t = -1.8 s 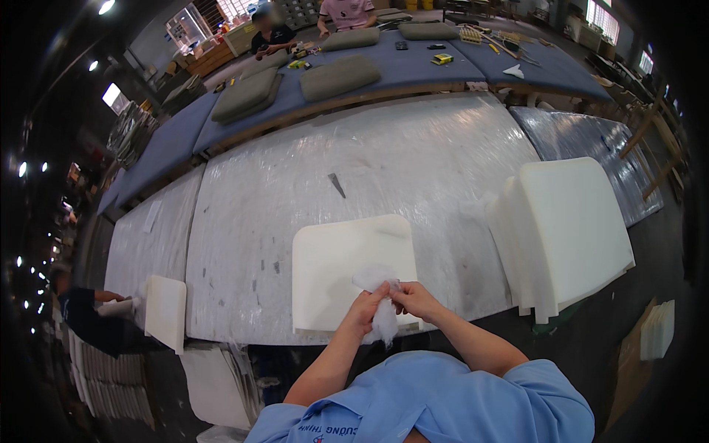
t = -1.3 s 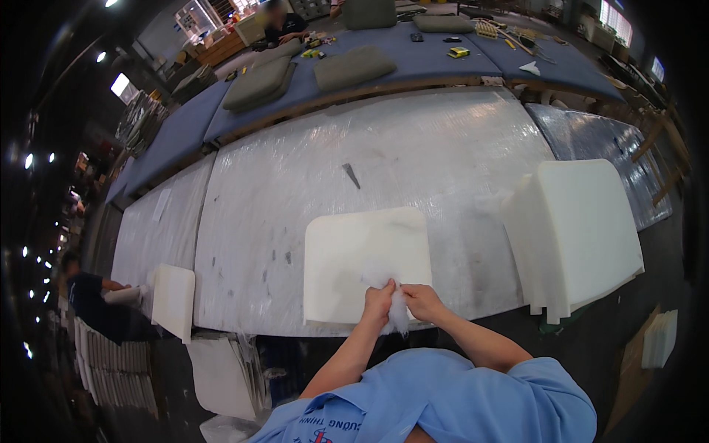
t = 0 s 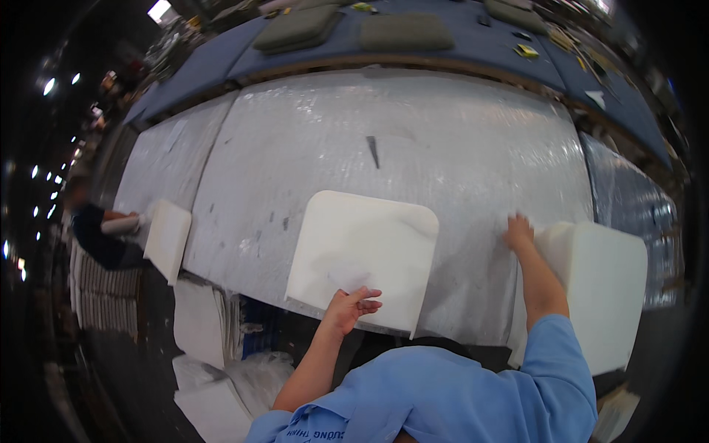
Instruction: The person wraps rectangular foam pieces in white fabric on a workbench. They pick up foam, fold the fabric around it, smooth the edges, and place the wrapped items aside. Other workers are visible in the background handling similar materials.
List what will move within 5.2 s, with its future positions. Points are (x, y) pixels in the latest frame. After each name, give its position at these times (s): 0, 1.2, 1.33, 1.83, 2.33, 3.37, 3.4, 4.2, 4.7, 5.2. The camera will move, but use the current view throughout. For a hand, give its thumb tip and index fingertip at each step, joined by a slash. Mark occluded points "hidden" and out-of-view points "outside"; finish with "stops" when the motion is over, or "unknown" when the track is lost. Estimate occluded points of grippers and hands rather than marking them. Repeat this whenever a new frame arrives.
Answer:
large wad of white fiber stuffing: (514, 240) (503, 230) stops
small tuft of white fiber stuffing: (348, 278) (341, 242) (330, 225) (324, 210) (328, 207) (328, 201) (328, 201) (328, 204) hidden hidden
left hand: (365, 288)/(370, 285) (331, 243)/(332, 243) (321, 228)/(322, 226) (313, 216)/(307, 206) (340, 223)/(329, 202) (329, 214)/(318, 199) (332, 216)/(321, 199) (340, 218)/(321, 201) (329, 207)/(322, 197) (327, 201)/(323, 195)
right hand: (506, 234)/(510, 217) (359, 237)/(364, 238) (349, 217)/(354, 218) (344, 208)/(351, 209) (336, 211)/(335, 199) (340, 201)/(341, 193) (340, 199)/(340, 191) (327, 182)/(332, 194) (335, 172)/(336, 173) (360, 197)/(362, 182)

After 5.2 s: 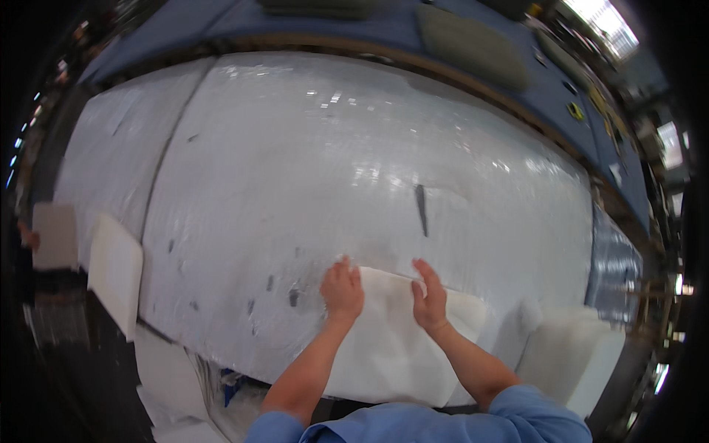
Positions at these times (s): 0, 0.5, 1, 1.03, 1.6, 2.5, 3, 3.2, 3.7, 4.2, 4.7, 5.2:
left hand: (357, 271)/(347, 255) (376, 282)/(369, 256) (344, 283)/(330, 259) (342, 284)/(327, 259) (331, 342)/(308, 322) (355, 435)/(344, 425) outside outside outside outside outside outside
right hand: (413, 283)/(417, 262) (403, 363)/(402, 341) (441, 319)/(458, 296) (441, 319)/(458, 295) (451, 326)/(476, 301) (447, 395)/(448, 385) (324, 411)/(324, 405) (268, 428)/(267, 423) (220, 434)/(221, 430) (212, 417)/(211, 415) outside outside

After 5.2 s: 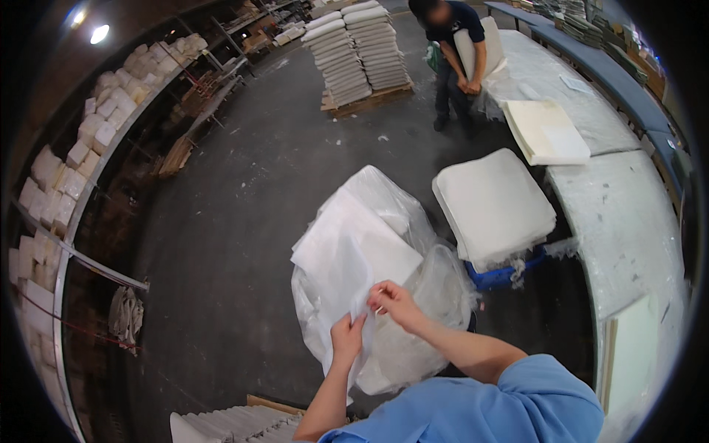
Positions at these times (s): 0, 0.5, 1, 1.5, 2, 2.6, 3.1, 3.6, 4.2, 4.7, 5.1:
white batting sheet: (346, 293) (413, 348) (359, 291) (276, 266) (262, 321) (293, 329) (287, 357) (298, 297) (497, 352) outside hidden
white batting sheet: hidden (416, 328) (444, 277) (402, 252) (378, 255) (378, 259) (372, 253) (379, 259) stops
left hand: (362, 318)/(360, 322) (411, 313)/(421, 313) (301, 265)/(306, 261) (207, 289)/(212, 285) (211, 304)/(217, 302) (251, 307)/(257, 307) (232, 358)/(237, 358) (284, 278)/(289, 274) (517, 336)/(521, 320) (600, 400)/(609, 381) (645, 380)/(650, 367)
right hand: (372, 294)/(371, 293) (418, 321)/(420, 306) (489, 254)/(488, 247) (463, 268)/(464, 263) (427, 268)/(431, 261) (439, 306)/(441, 308) (408, 281)/(413, 284) (469, 327)/(476, 326) (477, 413)/(496, 402) outside (572, 426)/(572, 422)

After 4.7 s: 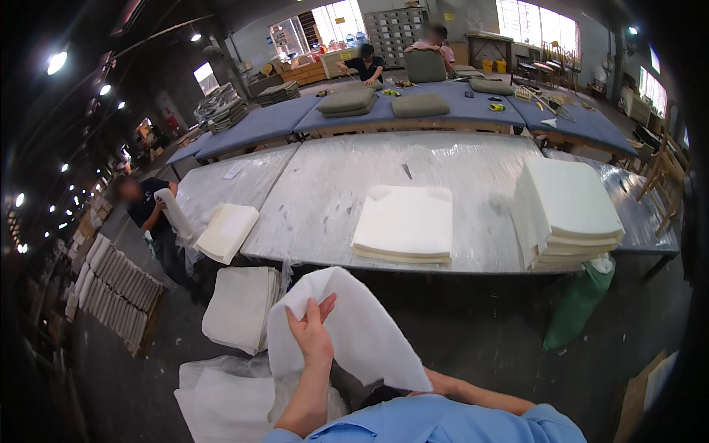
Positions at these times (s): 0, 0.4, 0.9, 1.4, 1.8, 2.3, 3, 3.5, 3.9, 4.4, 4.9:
white batting sheet: (343, 327) (373, 264) (387, 194) (406, 185) (409, 212) (411, 221) (414, 215) (413, 219) (412, 217) (409, 213) (409, 200)
left hand: (311, 300)/(303, 289) (346, 236)/(343, 227) (325, 174)/(326, 172) (361, 141)/(362, 148) (363, 194)/(361, 197) (373, 215)/(365, 217) (385, 182)/(387, 194) (387, 180)/(384, 189) (379, 180)/(375, 190) (368, 180)/(365, 190) (371, 173)/(376, 179)
right hand: (407, 397)/(400, 355) (417, 306)/(416, 304) (454, 208)/(450, 210) (456, 168)/(455, 172) (456, 196)/(458, 198) (452, 215)/(458, 221) (451, 192)/(456, 202) (450, 181)/(457, 191) (457, 182)/(460, 192) (462, 184)/(464, 192) (458, 173)/(456, 180)

